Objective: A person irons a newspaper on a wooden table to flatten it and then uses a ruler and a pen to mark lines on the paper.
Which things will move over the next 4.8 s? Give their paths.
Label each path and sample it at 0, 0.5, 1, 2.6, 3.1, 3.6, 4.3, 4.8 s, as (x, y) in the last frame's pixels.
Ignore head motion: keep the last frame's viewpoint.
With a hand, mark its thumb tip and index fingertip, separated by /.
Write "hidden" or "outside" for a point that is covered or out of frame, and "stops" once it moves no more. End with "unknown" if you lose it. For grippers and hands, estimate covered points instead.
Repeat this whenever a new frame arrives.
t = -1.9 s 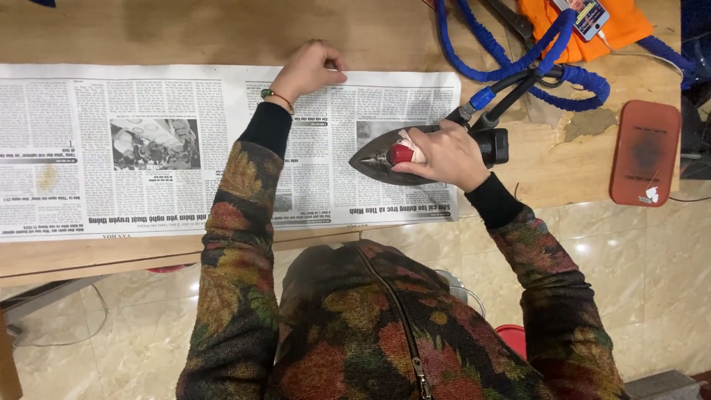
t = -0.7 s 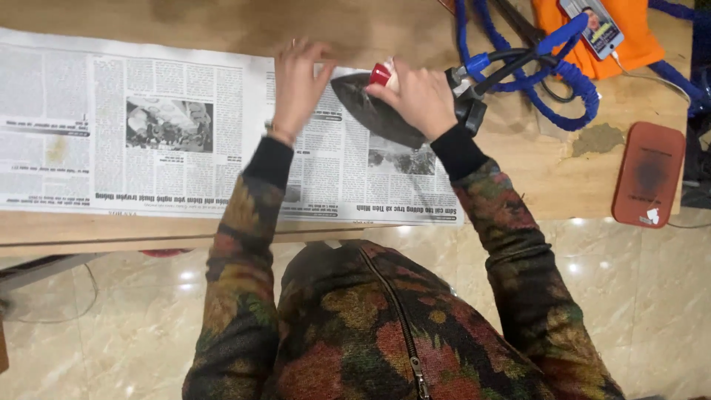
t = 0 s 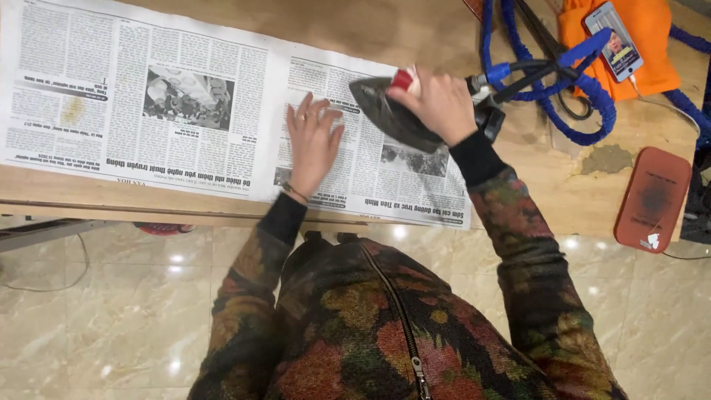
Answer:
steam iron with red handle: (409, 109) (400, 169) (481, 208) (457, 120) (440, 154) (426, 176) (441, 125) (366, 142)
left hand: (342, 126)/(340, 116) (331, 191)/(314, 162) (330, 180)/(316, 152) (317, 183)/(289, 156) (317, 182)/(293, 157) (329, 163)/(321, 137) (293, 208)/(284, 173) (261, 204)/(253, 186)
right hand: (387, 95)/(416, 84) (381, 179)/(397, 147) (470, 203)/(498, 182) (443, 102)/(473, 85) (422, 152)/(446, 122) (404, 163)/(436, 154) (438, 91)/(469, 95) (344, 126)/(376, 105)

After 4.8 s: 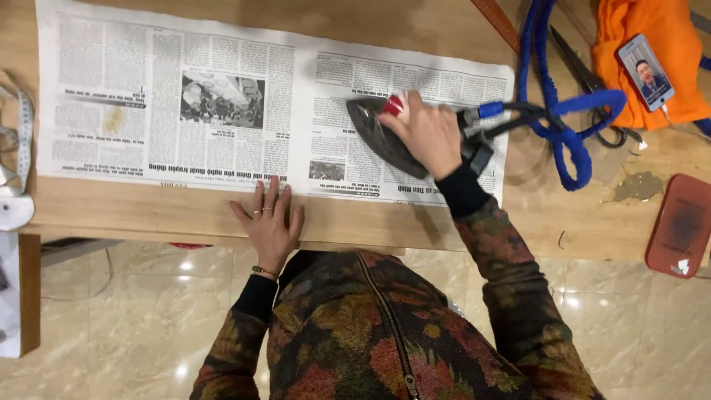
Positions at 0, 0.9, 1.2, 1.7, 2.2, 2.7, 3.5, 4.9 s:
steam iron with red handle: (400, 133) (254, 132) (206, 106) (109, 163) (64, 164) (94, 69) (123, 92) (199, 70)
left hand: (300, 202)/(291, 185) (274, 217)/(261, 203) (245, 233)/(221, 224) (209, 236)/(186, 229) (212, 238)/(188, 229) (212, 238)/(190, 227) (212, 238)/(190, 228) (250, 196)/(226, 175)
right hand: (379, 119)/(408, 97) (215, 119)/(248, 91) (157, 92)/(188, 60) (53, 167)/(76, 128) (3, 161)/(32, 127) (16, 38)/(48, 14) (58, 71)/(103, 49) (153, 49)/(152, 4)

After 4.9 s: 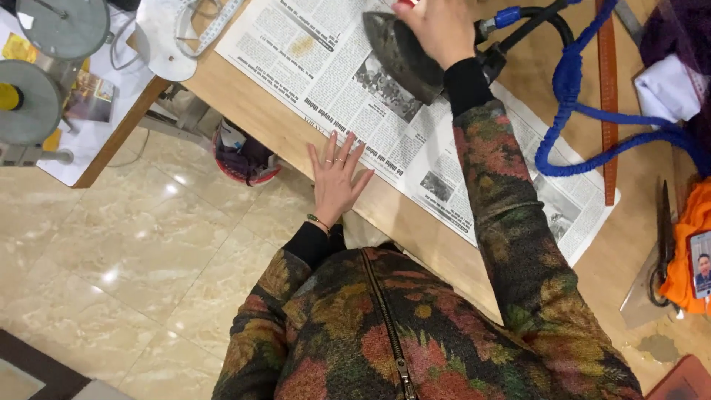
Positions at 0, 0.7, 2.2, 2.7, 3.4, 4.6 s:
steam iron with red handle: (411, 50) (510, 175) (627, 250) (589, 292) (550, 222) (582, 305)
left hand: (374, 170)/(365, 141) (415, 198)/(413, 168) (468, 223)/(479, 201) (405, 175)/(390, 148) (363, 152)/(353, 138) (454, 199)/(447, 170)
right hand: (392, 14)/outside (474, 153)/(503, 145) (557, 213)/(574, 204) (544, 291)/(562, 267) (487, 210)/(508, 195) (544, 294)/(553, 282)

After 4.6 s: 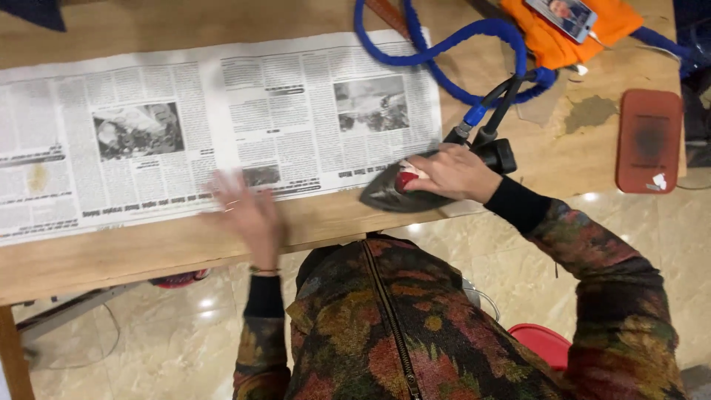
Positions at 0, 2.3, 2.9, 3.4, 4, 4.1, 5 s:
steam iron with red handle: (420, 181) (640, 143) (634, 121) stops
left hand: (270, 183)/(239, 167) (354, 183)/(330, 160) (281, 186)/(254, 161) (280, 193)/(258, 161) (272, 199)/(242, 172) (270, 198)/(239, 178) (251, 197)/(227, 192)
right hand: (408, 189)/(417, 168) (597, 44)/(597, 26) (375, 142)/(387, 114) (381, 138)/(396, 111) (491, 12)/outside (484, 3)/outside unknown

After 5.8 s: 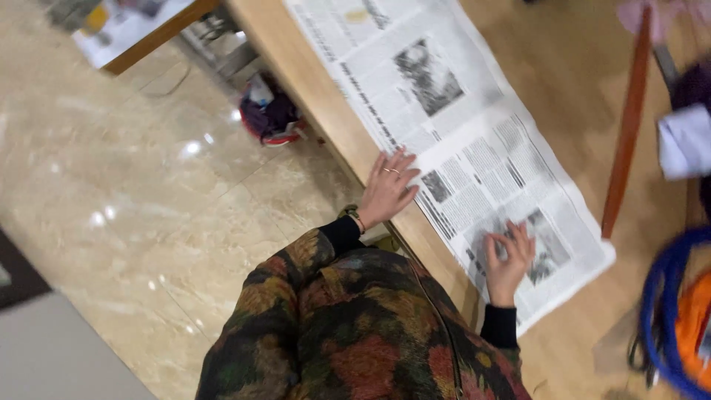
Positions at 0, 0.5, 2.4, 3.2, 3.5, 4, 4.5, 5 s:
clear pink straight ruler: hidden hidden (683, 199) outside (678, 185) (492, 162) (495, 137) (499, 147)
blue pen: hidden hidden hidden outside (700, 272) (515, 285) (522, 294) (547, 357)
left hand: (420, 185)/(421, 171) (430, 197)/(436, 178) (498, 283)/(495, 246) (507, 283)/(500, 250) (486, 270)/(491, 248) (394, 192)/(396, 164) (452, 176)/(459, 156) (502, 185)/(506, 181)
right hand: (490, 238)/(493, 237) (511, 278)/(514, 276) outside outside (689, 273)/(684, 281) (505, 267)/(502, 270) (498, 249)/(497, 250) (537, 290)/(558, 298)

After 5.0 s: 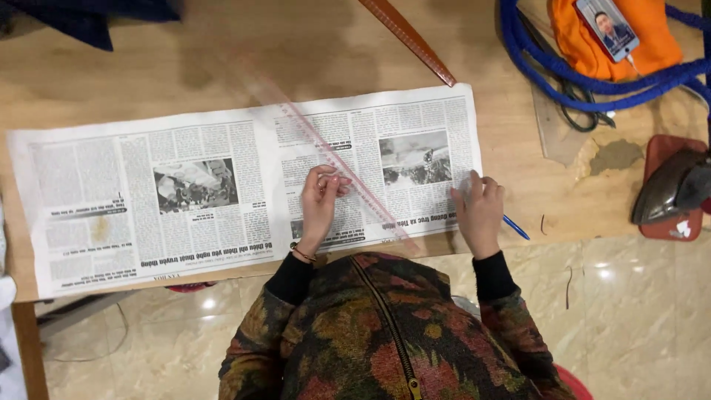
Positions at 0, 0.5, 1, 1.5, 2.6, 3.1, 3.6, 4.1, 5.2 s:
folded newspaper sheet: (256, 189) (255, 194) (266, 177) stops
clear pink straight ruler: (311, 136) (304, 123) (325, 111) (422, 152) (457, 156) (456, 158) (457, 158) (456, 158) (453, 162)
blue pen: (511, 224) (501, 161) (503, 148) hidden (516, 294) (512, 293) (512, 291) (514, 289) (505, 219)
left hand: (334, 177)/(333, 171) (349, 175)/(348, 168) (370, 181)/(368, 172) (433, 205)/(430, 197) (452, 179)/(452, 140) (456, 175)/(449, 144) (462, 173)/(448, 143) (461, 174)/(448, 141) (459, 178)/(452, 118)
right hand: (451, 190)/(468, 175) (439, 137)/(446, 123) (436, 129)/(447, 112) (448, 261)/(464, 239) (473, 259)/(489, 242) (469, 258)/(486, 242) (466, 259)/(484, 240) (463, 259)/(486, 238) (533, 214)/(506, 215)

